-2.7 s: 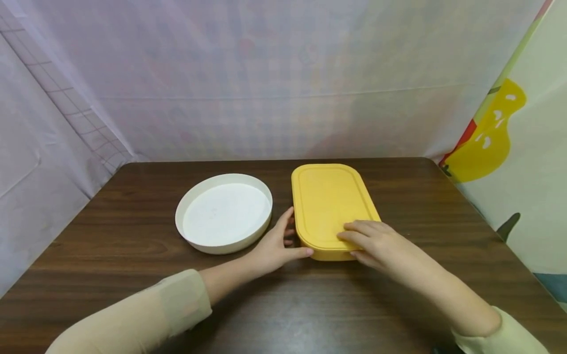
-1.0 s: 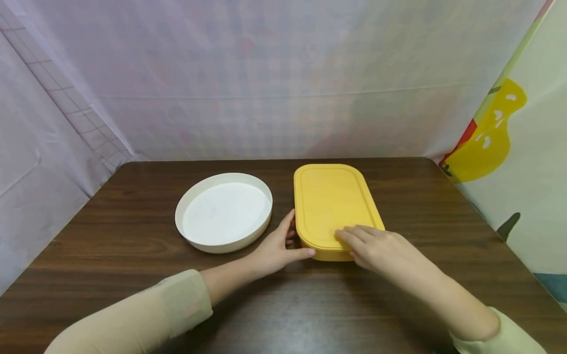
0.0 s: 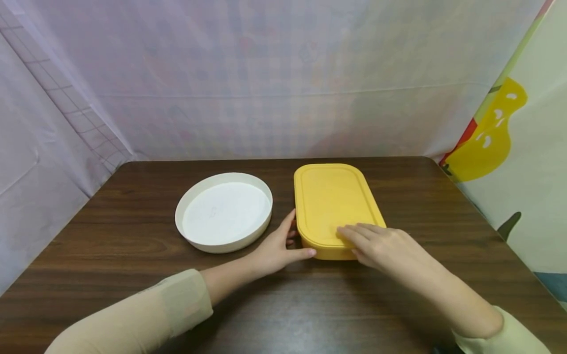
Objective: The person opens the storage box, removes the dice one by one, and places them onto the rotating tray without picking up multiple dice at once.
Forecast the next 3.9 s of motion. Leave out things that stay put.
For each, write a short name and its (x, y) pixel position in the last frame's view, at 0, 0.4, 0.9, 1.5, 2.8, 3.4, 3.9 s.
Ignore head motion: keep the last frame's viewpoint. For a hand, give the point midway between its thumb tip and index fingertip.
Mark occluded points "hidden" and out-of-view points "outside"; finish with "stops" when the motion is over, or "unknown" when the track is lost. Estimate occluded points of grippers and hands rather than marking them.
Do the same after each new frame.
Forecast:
yellow plastic lid: (338, 205) (339, 204) (339, 204) (339, 198) (353, 179) (367, 171) (384, 166)
right hand: (350, 238) (351, 239) (350, 238) (354, 234) (385, 211) (401, 198) (430, 185)

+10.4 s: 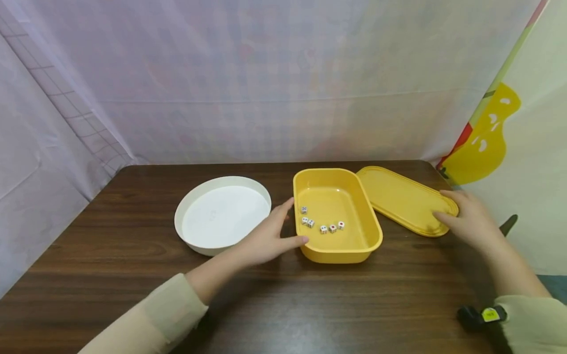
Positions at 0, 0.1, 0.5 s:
left hand: (309, 215) (306, 212) (293, 204)
right hand: (440, 200) (438, 199) (429, 193)

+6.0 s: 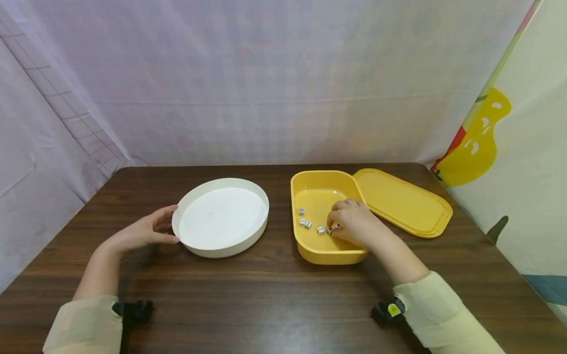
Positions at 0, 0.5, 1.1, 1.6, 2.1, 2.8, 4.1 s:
small white die: (329, 231) (330, 231) (330, 225) (323, 223) (314, 219) (287, 217) (246, 225)
right hand: (337, 230) (337, 230) (337, 225) (331, 222) (323, 218) (297, 217) (257, 223)

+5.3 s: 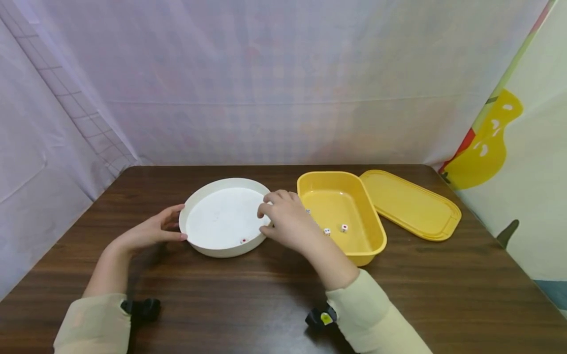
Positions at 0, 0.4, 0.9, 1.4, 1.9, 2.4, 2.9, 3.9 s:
right hand: (270, 222) (279, 221) (293, 214) (311, 207) (319, 211) (322, 218) (322, 222) (321, 229)

